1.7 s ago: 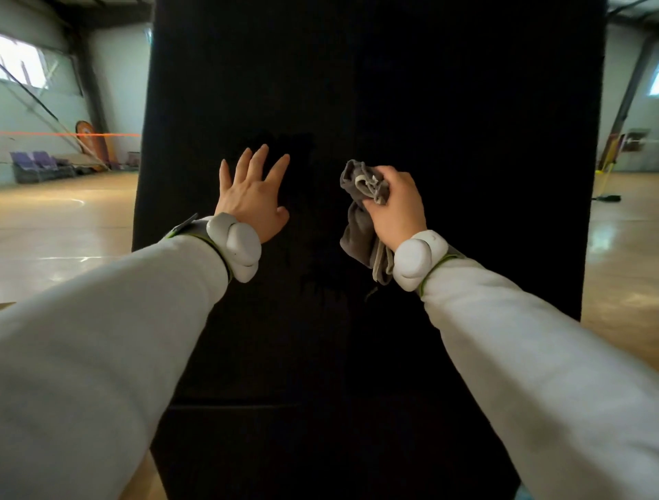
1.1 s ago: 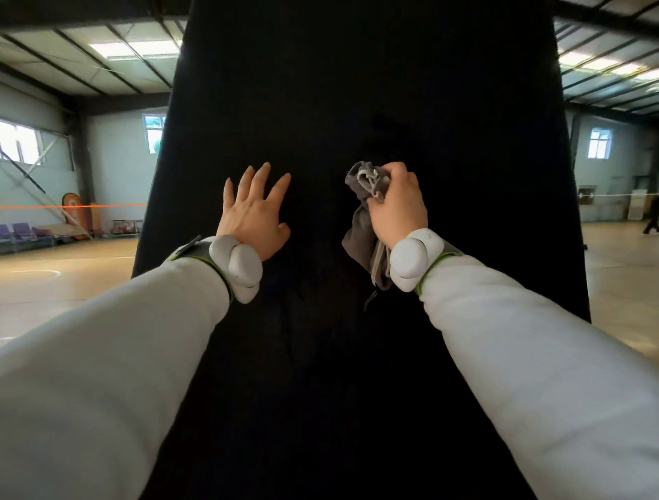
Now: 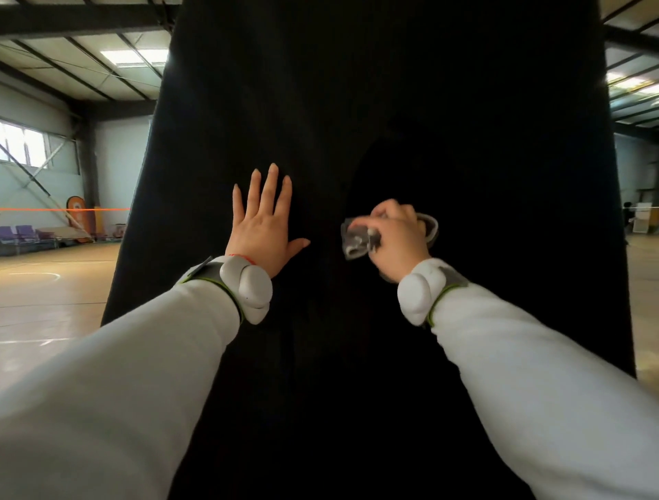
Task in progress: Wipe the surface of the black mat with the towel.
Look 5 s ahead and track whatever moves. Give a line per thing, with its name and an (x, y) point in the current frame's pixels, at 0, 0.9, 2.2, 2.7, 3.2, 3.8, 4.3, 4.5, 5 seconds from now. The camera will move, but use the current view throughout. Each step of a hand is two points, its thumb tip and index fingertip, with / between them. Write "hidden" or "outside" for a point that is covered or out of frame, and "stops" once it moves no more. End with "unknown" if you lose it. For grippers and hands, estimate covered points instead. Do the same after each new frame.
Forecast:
gray towel: (362, 240) (355, 243) (361, 250) (349, 239) (366, 182) (369, 266) (352, 274) (359, 321) (348, 289)
left hand: (305, 234)/(284, 170) (307, 237)/(281, 172) (307, 239)/(283, 174) (306, 241)/(284, 179) (309, 250)/(285, 186) (307, 263)/(285, 201) (307, 271)/(286, 210) (307, 283)/(284, 225) (306, 286)/(285, 230)
right hand: (370, 236)/(348, 223) (360, 233)/(338, 226) (364, 243)/(343, 235) (354, 246)/(337, 233) (373, 179)/(352, 161) (371, 255)/(348, 248) (356, 276)/(341, 263) (361, 311)/(346, 307) (355, 296)/(338, 277)

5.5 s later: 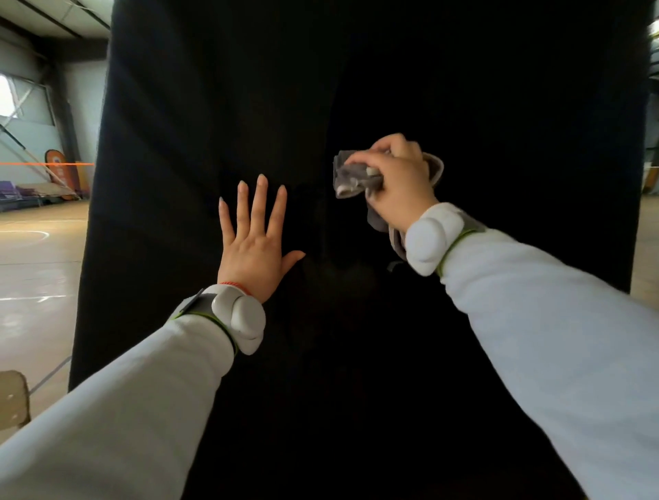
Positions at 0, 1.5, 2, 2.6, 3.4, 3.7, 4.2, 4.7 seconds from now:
gray towel: (361, 180) (364, 218) (347, 323) (343, 306) (344, 320) (354, 282) (344, 366) (338, 317)
left hand: (300, 246)/(277, 186) (299, 284)/(281, 224) (297, 297)/(281, 227) (294, 310)/(282, 243) (291, 321)/(281, 258) (295, 329)/(280, 269) (293, 341)/(278, 285) (291, 341)/(276, 286)
right hand: (368, 191)/(348, 169) (369, 220)/(352, 198) (352, 336)/(336, 319) (347, 320)/(334, 299) (351, 336)/(336, 313) (356, 289)/(341, 269) (350, 371)/(338, 353) (337, 321)/(330, 302)

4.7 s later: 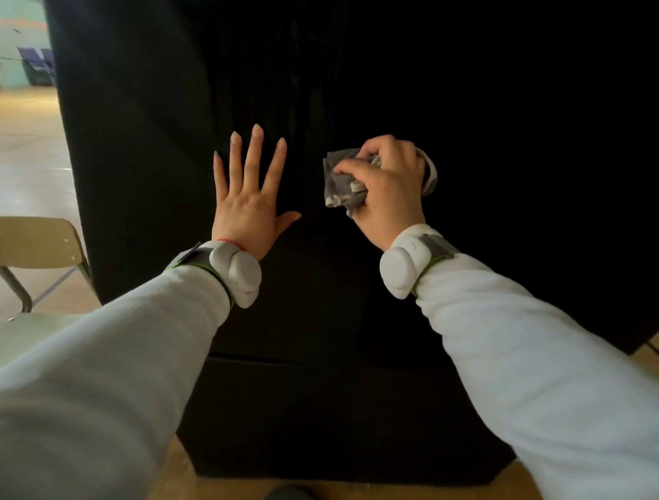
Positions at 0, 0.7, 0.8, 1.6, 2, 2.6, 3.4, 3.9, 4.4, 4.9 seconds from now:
gray towel: (347, 186) (356, 206) (353, 189) (347, 240) (339, 290) (340, 295) (333, 353) (348, 301) (329, 362) (339, 386)
left hand: (294, 210)/(278, 139) (297, 216)/(276, 151) (295, 218)/(276, 153) (286, 254)/(283, 203) (290, 262)/(285, 214) (289, 292)/(285, 247) (288, 308)/(284, 266) (283, 320)/(282, 280) (285, 314)/(280, 276) (276, 325)/(279, 281)
right hand: (345, 190)/(341, 167) (358, 203)/(349, 180) (357, 191)/(350, 167) (348, 244)/(343, 219) (337, 299)/(336, 274) (341, 303)/(337, 279) (335, 364)/(329, 341) (343, 308)/(344, 288) (332, 375)/(327, 354) (338, 364)/(326, 349)

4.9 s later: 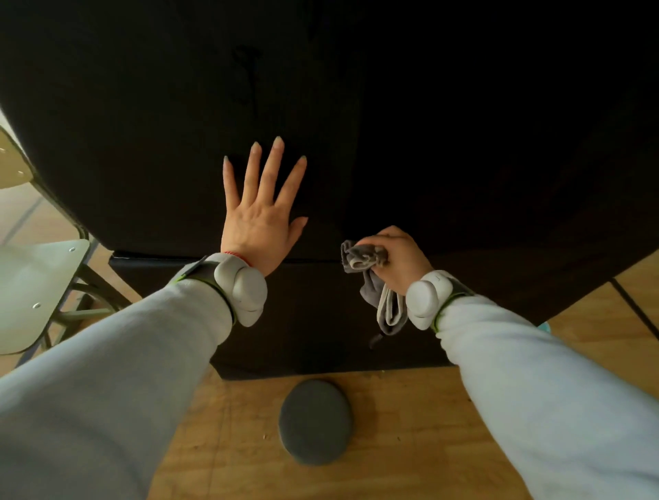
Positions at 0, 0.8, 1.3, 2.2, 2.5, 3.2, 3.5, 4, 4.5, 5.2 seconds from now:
gray towel: (376, 280) (434, 77) outside hidden hidden hidden hidden hidden outside outside
left hand: (299, 214)/(298, 153) (249, 7)/outside unknown
right hand: (373, 257)/(357, 242) (439, 27)/outside outside unknown

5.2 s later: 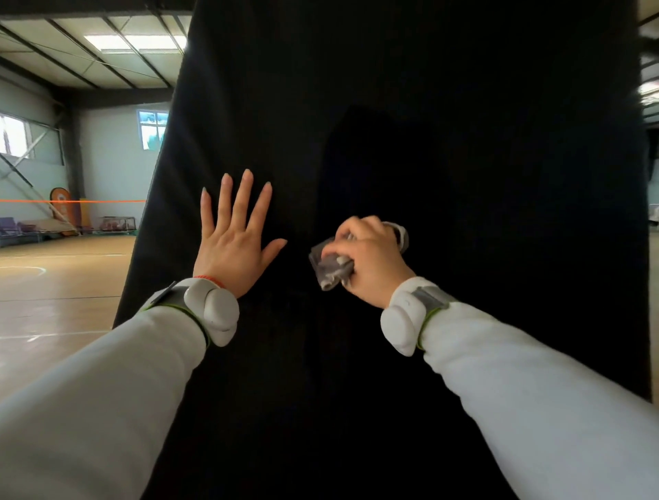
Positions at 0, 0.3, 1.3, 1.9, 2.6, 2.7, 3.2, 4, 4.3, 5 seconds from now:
gray towel: (335, 268) (349, 173) (326, 260) (332, 237) (338, 245) (326, 274) (336, 307) (324, 391) (322, 297) (320, 311)
left hand: (281, 236)/(263, 181) (281, 237)/(259, 181) (278, 260)/(264, 206) (277, 280)/(262, 227) (274, 294)/(262, 243) (274, 293)/(264, 242) (273, 317)/(261, 270) (274, 315)/(263, 268) (274, 317)/(264, 271) (252, 351)/(242, 305)
right hand: (337, 264)/(323, 258) (357, 168)/(341, 152) (329, 256)/(318, 248) (336, 239)/(324, 226) (342, 251)/(328, 235) (330, 275)/(319, 261) (340, 290)/(324, 276) (329, 375)/(311, 354) (324, 303)/(318, 279) (321, 323)/(314, 300)

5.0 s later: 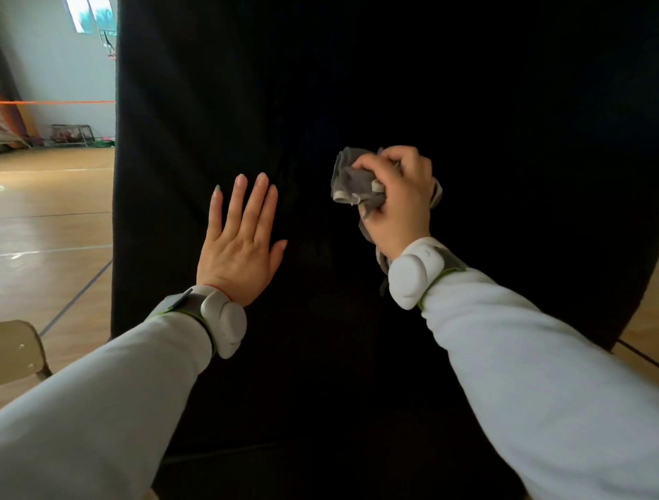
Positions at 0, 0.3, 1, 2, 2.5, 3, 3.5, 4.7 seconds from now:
gray towel: (359, 186) (351, 285) (355, 298) (363, 202) (347, 326) (334, 283) (346, 248) (340, 358)
left hand: (281, 234)/(266, 181) (284, 235)/(268, 180) (284, 235)/(269, 180) (281, 235)/(267, 180) (272, 282)/(273, 238) (277, 286)/(275, 239) (277, 285)/(275, 238) (275, 335)/(275, 287)
right hand: (361, 199)/(352, 173) (352, 282)/(343, 266) (355, 289)/(345, 272) (363, 208)/(352, 186) (349, 324)/(341, 306) (333, 294)/(329, 275) (346, 241)/(340, 227) (342, 356)/(334, 335)

